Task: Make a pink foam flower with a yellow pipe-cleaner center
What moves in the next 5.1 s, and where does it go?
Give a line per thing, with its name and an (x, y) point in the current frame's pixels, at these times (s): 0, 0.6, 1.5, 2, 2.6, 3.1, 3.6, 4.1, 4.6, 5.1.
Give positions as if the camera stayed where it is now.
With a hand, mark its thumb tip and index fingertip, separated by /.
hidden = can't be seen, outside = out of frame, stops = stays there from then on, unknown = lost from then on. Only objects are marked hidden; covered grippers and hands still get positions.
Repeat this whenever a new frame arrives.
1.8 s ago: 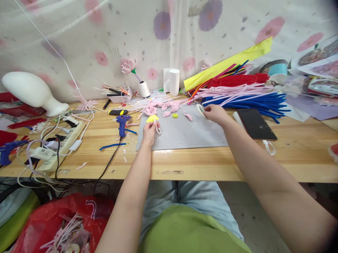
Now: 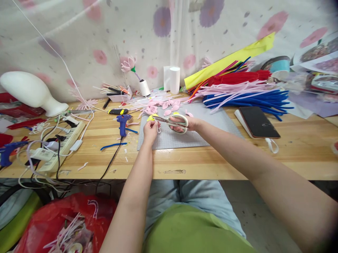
white-handled scissors: (172, 122) (206, 110) (207, 114) stops
right hand: (169, 117)/(172, 127) (200, 114)/(207, 110) (159, 125)/(162, 122) (159, 128)/(164, 125) (162, 127)/(161, 124) (160, 127)/(162, 129) (163, 125)/(165, 127) (164, 124)/(166, 127) (162, 128)/(164, 129) (163, 127)/(164, 130)

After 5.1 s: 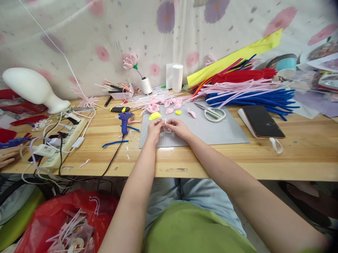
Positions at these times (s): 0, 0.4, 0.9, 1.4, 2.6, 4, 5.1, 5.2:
left hand: (166, 119)/(164, 120) (167, 120)/(165, 120) (169, 122)/(166, 121) (159, 117)/(159, 118) (153, 119)/(153, 118) (169, 122)/(167, 124) (155, 117)/(153, 115) (160, 118)/(159, 115)
right hand: (165, 125)/(166, 128) (165, 125)/(164, 127) (166, 125)/(165, 127) (165, 126)/(165, 126) (163, 125)/(164, 127) (169, 123)/(169, 124) (174, 119)/(174, 121) (173, 119)/(173, 121)

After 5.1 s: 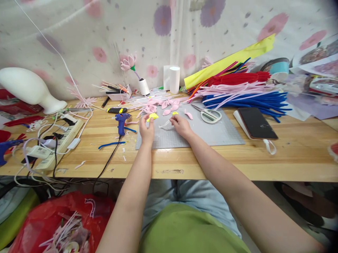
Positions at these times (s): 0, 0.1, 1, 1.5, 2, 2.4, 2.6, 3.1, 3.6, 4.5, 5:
white-handled scissors: (206, 113) (206, 113) (206, 113) (204, 112) (200, 106) (175, 122) (172, 123) (171, 123) (168, 123) (203, 111) (206, 114)
bent pale pink pipe cleaner: (166, 124) (166, 125) (165, 122) (161, 121) (153, 121) (152, 120) (152, 120) (152, 121) (153, 121) (159, 118) (162, 117)
left hand: (152, 118)/(150, 116) (157, 120)/(155, 116) (163, 124)/(165, 126) (159, 122)/(162, 125) (153, 120)/(155, 122) stops
right hand: (171, 120)/(171, 123) (170, 121)/(170, 123) (170, 118)/(170, 121) (210, 119)/(212, 114) (197, 110)/(198, 113) (173, 114)/(172, 128) (171, 113)/(169, 131) (171, 112)/(168, 131) (170, 111)/(166, 127) (203, 115)/(208, 113) (172, 115)/(172, 117)

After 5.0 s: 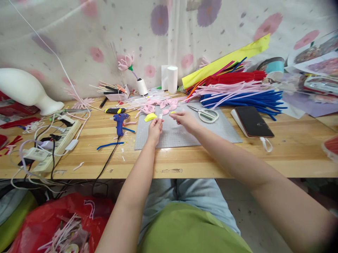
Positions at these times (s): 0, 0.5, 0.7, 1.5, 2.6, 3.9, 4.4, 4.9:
bent pale pink pipe cleaner: (161, 117) (161, 121) (162, 125) (163, 124) (163, 118) (166, 123) (165, 124) (163, 122)
left hand: (162, 118)/(162, 122) (162, 118)/(162, 122) (161, 118)/(166, 121) (165, 122)/(166, 123) (162, 122)/(165, 121) (165, 122)/(168, 124) (165, 119)/(167, 123) (167, 122)/(166, 125)
right hand: (170, 114)/(171, 117) (158, 118)/(160, 119) (160, 116)/(164, 118) (161, 121)/(160, 123) (162, 121)/(167, 114) (164, 119)/(169, 114) stops

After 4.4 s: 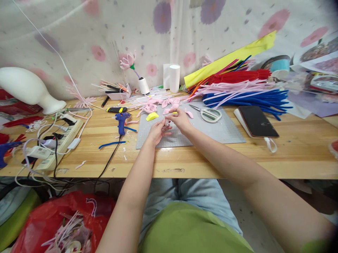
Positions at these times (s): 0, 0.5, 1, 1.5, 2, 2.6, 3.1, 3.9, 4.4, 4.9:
white-handled scissors: (206, 112) (206, 112) (206, 112) (206, 112) (206, 112) (206, 112) (206, 112) (206, 112) (204, 112) (197, 115)
bent pale pink pipe cleaner: (167, 123) (164, 121) (166, 121) (166, 122) (166, 122) (166, 122) (167, 121) (165, 121) (161, 117) (152, 118)
left hand: (167, 119)/(169, 122) (169, 122)/(168, 124) (165, 116)/(169, 123) (163, 118)/(169, 121) (165, 121)/(168, 123) (162, 120)/(168, 123) (167, 118)/(170, 123) (163, 118)/(165, 123) (158, 118)/(159, 124) (153, 119)/(152, 122)
right hand: (166, 117)/(170, 113) (165, 117)/(169, 113) (166, 117)/(169, 114) (165, 116)/(169, 115) (165, 116)/(169, 114) (165, 116)/(169, 114) (165, 115)/(169, 115) (167, 115)/(171, 115) (207, 115)/(208, 113) unknown

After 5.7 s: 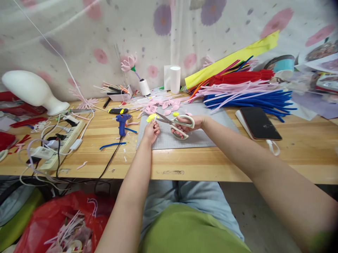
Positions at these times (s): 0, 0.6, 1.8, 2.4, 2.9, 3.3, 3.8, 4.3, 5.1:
white-handled scissors: (177, 124) (176, 122) (207, 111) (210, 113) stops
bent pale pink pipe cleaner: (155, 121) (158, 118) (163, 120) (162, 122) (165, 121) (168, 120) (161, 113) (154, 111) (155, 116)
left hand: (155, 117)/(155, 124) (157, 117)/(157, 124) (160, 121)/(161, 127) (162, 121)/(162, 128) (167, 120)/(164, 119) (170, 120)/(167, 119) (161, 114)/(158, 115) (154, 112)/(152, 114) (154, 116)/(152, 117)
right hand: (174, 119)/(177, 129) (174, 115)/(173, 129) (204, 113)/(206, 107) (162, 119)/(164, 114) (166, 117)/(169, 113) (168, 115)/(171, 114) (177, 109)/(176, 106) (172, 110)/(169, 111) (173, 108)/(171, 103)

